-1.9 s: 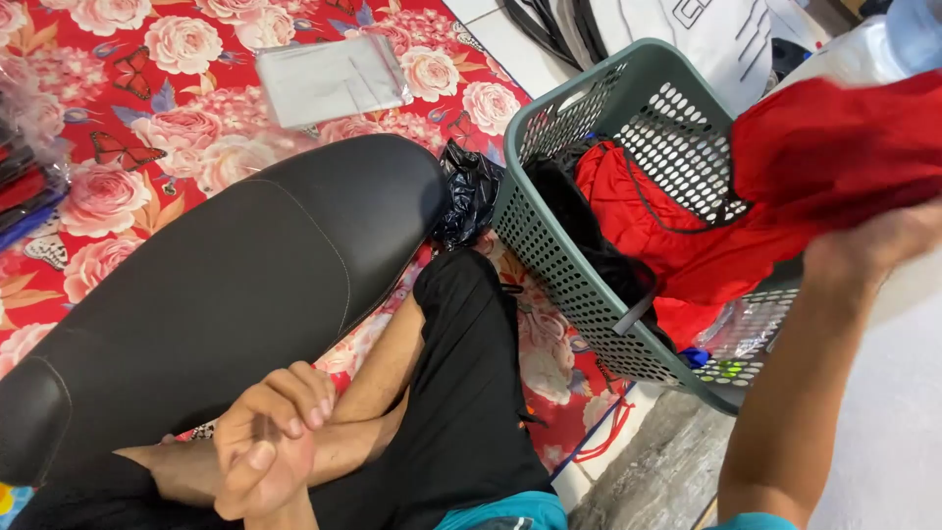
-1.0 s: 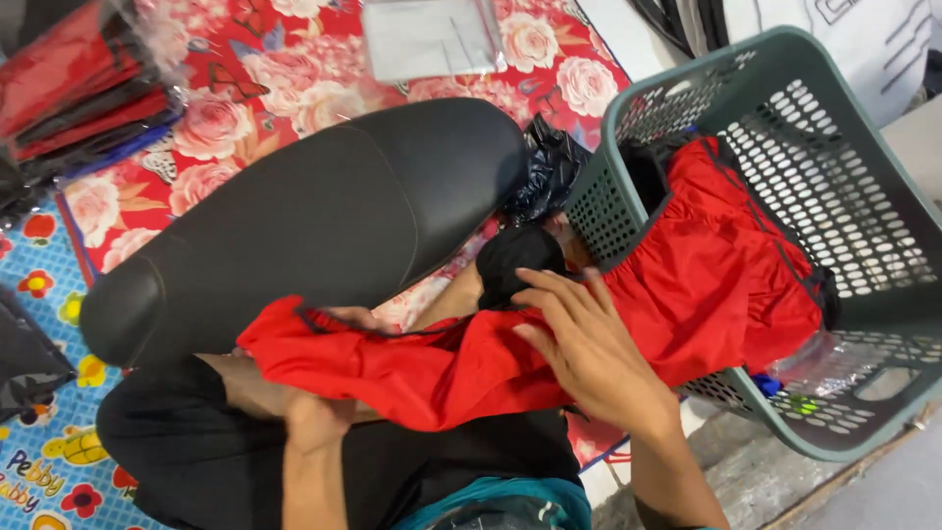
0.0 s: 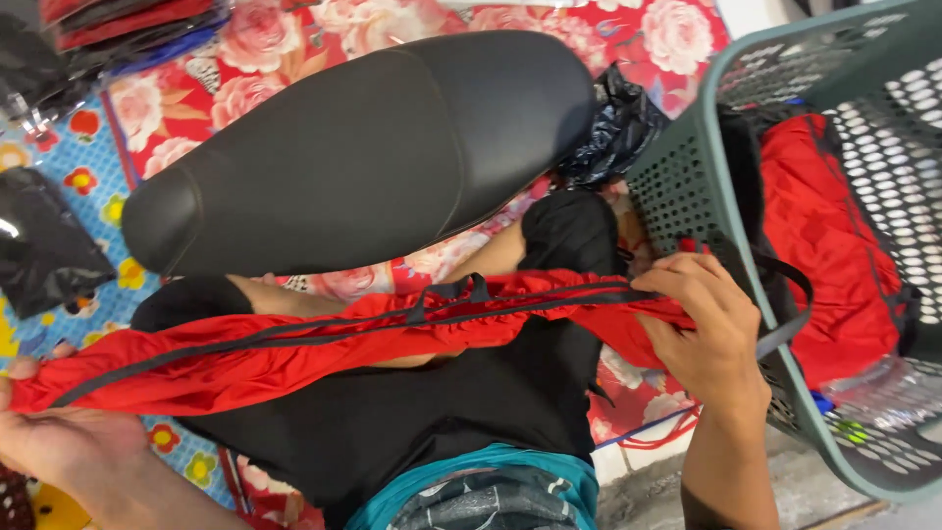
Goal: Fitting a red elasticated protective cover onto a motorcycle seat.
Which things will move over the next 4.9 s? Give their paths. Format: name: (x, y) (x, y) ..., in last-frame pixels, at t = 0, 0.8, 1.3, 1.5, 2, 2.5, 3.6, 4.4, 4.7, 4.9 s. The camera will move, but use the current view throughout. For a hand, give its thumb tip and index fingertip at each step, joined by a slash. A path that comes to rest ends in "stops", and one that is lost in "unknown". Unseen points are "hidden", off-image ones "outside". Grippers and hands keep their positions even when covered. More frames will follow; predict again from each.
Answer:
red elasticated seat cover: (368, 333) (323, 94) (344, 112) (343, 125) (354, 118) (366, 141) stops
left hand: (0, 392)/(15, 378) (6, 217)/(8, 221) (179, 239)/(181, 222) (336, 212)/(328, 189) (325, 175)/(329, 172) (343, 204)/(339, 204) (370, 215)/(360, 201) (357, 206)/(351, 208) stops
right hand: (641, 304)/(642, 280) (560, 68)/(553, 53) (446, 157)/(439, 134) (379, 180)/(365, 170) (362, 167)/(365, 168) (379, 193)/(376, 193) (389, 198)/(376, 193) stops

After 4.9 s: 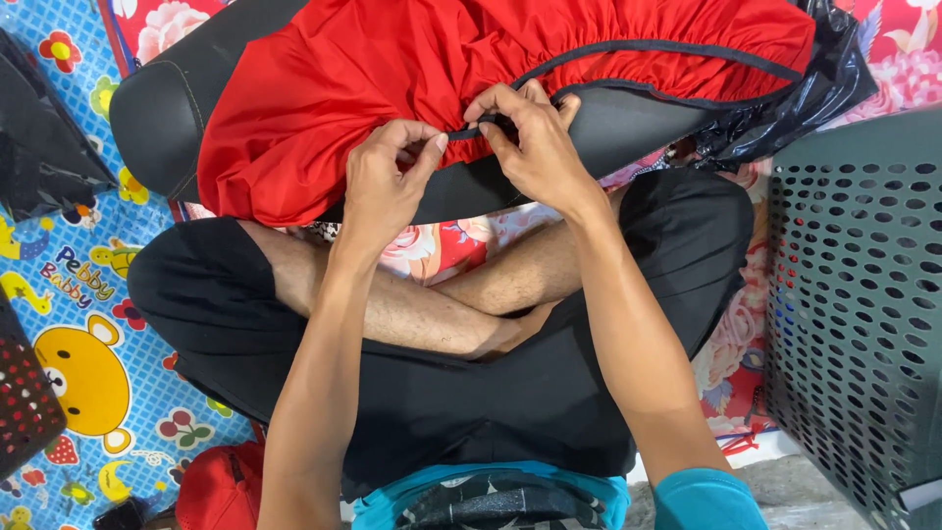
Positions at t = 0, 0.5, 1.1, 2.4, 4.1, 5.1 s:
red elasticated seat cover: (474, 53) (483, 50) (499, 50) (497, 42) (479, 45) (443, 47)
small black thread snips: hidden hidden hidden hidden (755, 277) (480, 170)
left hand: (441, 142)/(435, 140) (440, 159)/(434, 140) (445, 157)/(448, 118) (451, 158)/(448, 151) (458, 157)/(456, 152) (435, 162)/(432, 154)
right hand: (488, 130)/(472, 124) (489, 129)/(473, 123) (494, 133)/(477, 127) (487, 126)/(479, 122) (740, 287)/(769, 266) (494, 171)/(473, 172)

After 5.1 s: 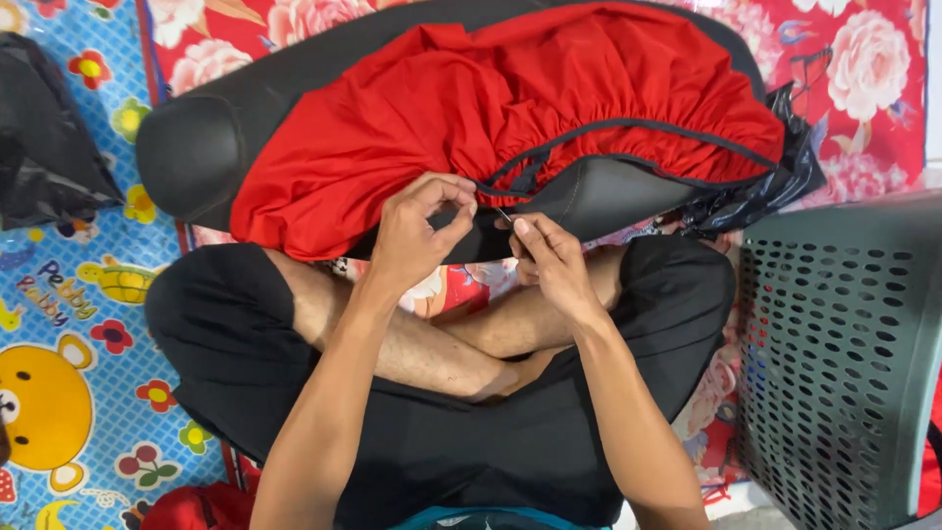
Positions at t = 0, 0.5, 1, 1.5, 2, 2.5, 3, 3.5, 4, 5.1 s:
red elasticated seat cover: (493, 115) (498, 123) (509, 124) (511, 125) (512, 126) (510, 125) (516, 131) (518, 131) (512, 131) (508, 119)
small black thread snips: (508, 219) (501, 221) (505, 224) (505, 222) (504, 221) (563, 214) (559, 212) (561, 210) (560, 205) (544, 204)
left hand: (473, 211)/(472, 204) (475, 217)/(479, 211) (483, 222)/(485, 216) (485, 222)/(484, 216) (485, 222)/(485, 217) (483, 222)/(484, 216) (479, 299)/(470, 298) (490, 284)/(502, 276) (438, 205)/(443, 184) (452, 210)/(462, 200)
right hand: (521, 222)/(500, 221) (517, 221)/(499, 230) (519, 223)/(501, 231) (520, 224)/(504, 230) (518, 223)/(503, 228) (517, 219)/(545, 186) (526, 202)/(530, 195) (536, 201)/(533, 199) (537, 194)/(534, 196) (487, 220)/(540, 226)

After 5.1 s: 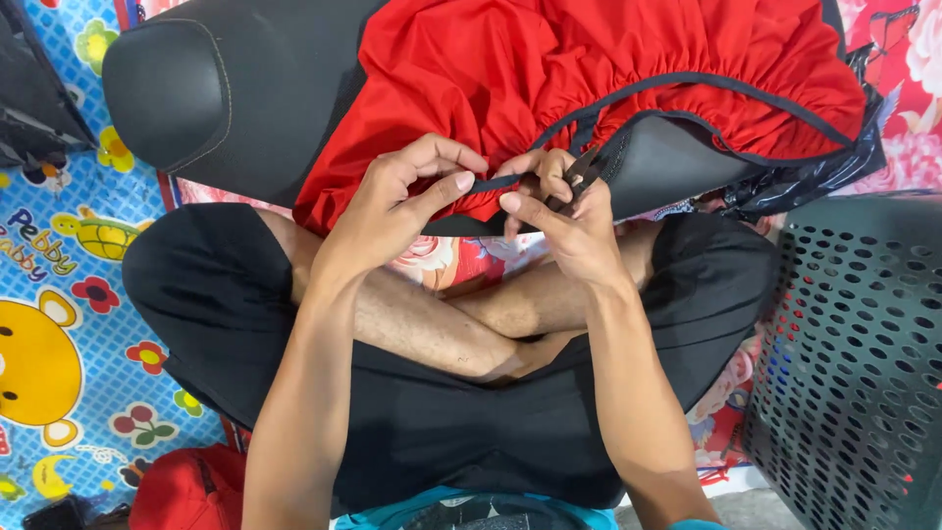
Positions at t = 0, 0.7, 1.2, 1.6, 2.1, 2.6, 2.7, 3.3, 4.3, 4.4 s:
red elasticated seat cover: (545, 77) (573, 85) (571, 84) (573, 84) (571, 81) (572, 85) stops
small black thread snips: (574, 181) (578, 181) (572, 179) (571, 179) (574, 179) (516, 199) (507, 232) (505, 214) stops
left hand: (469, 182)/(482, 171) (477, 184)/(486, 167) (485, 170)/(488, 168) (480, 169)/(483, 173) (472, 163)/(481, 171) (475, 162)/(486, 166) (477, 162)/(486, 166) stops
right hand: (507, 195)/(567, 206) (506, 190)/(563, 209) (506, 184)/(561, 205) (507, 178)/(557, 204) (514, 173)/(558, 198) (512, 202)/(482, 191) (507, 204)/(481, 194) (508, 196)/(484, 189) stops

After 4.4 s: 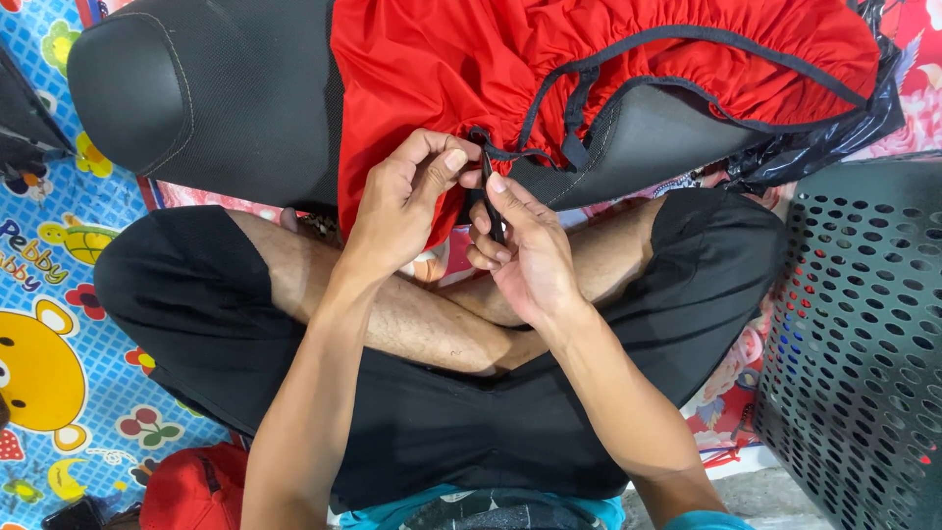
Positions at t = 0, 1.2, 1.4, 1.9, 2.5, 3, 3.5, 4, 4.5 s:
small black thread snips: (492, 202) (552, 175) (554, 174) (559, 171) (556, 159) (541, 178) (550, 172) (548, 176) (545, 180)
left hand: (459, 152)/(472, 156) (501, 233)/(498, 228) (508, 279)/(507, 266) (477, 230)/(472, 208) (458, 178)/(476, 155) (442, 156)/(464, 158) (479, 196)/(492, 181) (477, 183)/(479, 165) (479, 190)/(487, 182)
right hand: (495, 179)/(467, 174) (514, 162)/(510, 149) (516, 161)/(511, 146) (513, 160)/(511, 139) (527, 164)/(518, 154) (505, 188)/(506, 177) (511, 185)/(508, 176) (508, 190)/(505, 177) (502, 188)/(498, 177)

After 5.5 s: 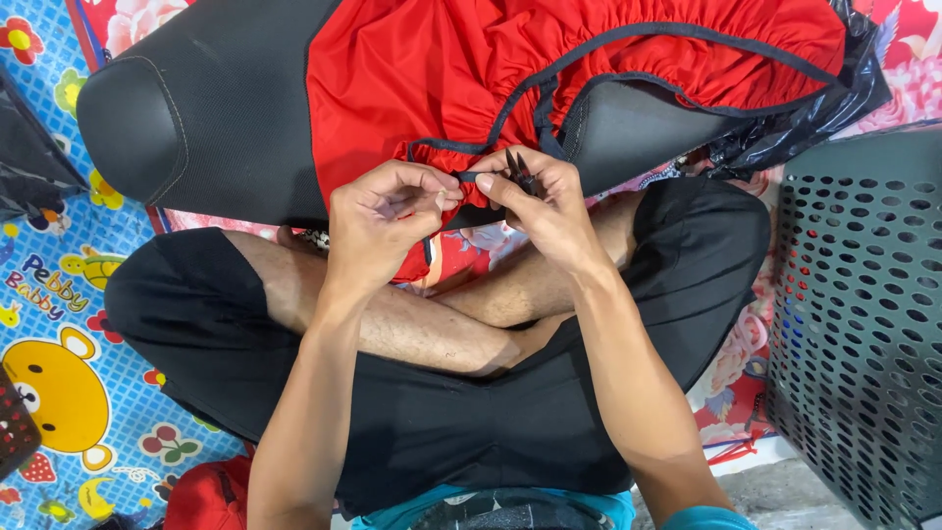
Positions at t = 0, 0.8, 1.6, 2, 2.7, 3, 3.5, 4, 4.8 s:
small black thread snips: (521, 178) (523, 175) (474, 213) (484, 224) (509, 192) (509, 191) (500, 193) (510, 188) (516, 181)
left hand: (445, 201)/(445, 191) (430, 181)/(431, 178) (430, 177)/(432, 170) (431, 176)/(434, 171) (420, 183)/(418, 177) (455, 195)/(452, 176) (459, 189)/(456, 180) (454, 195)/(452, 187) (456, 189)/(449, 183)
right hand: (480, 178)/(477, 170) (480, 172)/(475, 157) (477, 187)/(458, 196) (478, 186)/(466, 197) (478, 188)/(475, 172) (474, 189)/(473, 172) (469, 196)/(463, 178) (479, 186)/(473, 175) (482, 175)/(478, 164)

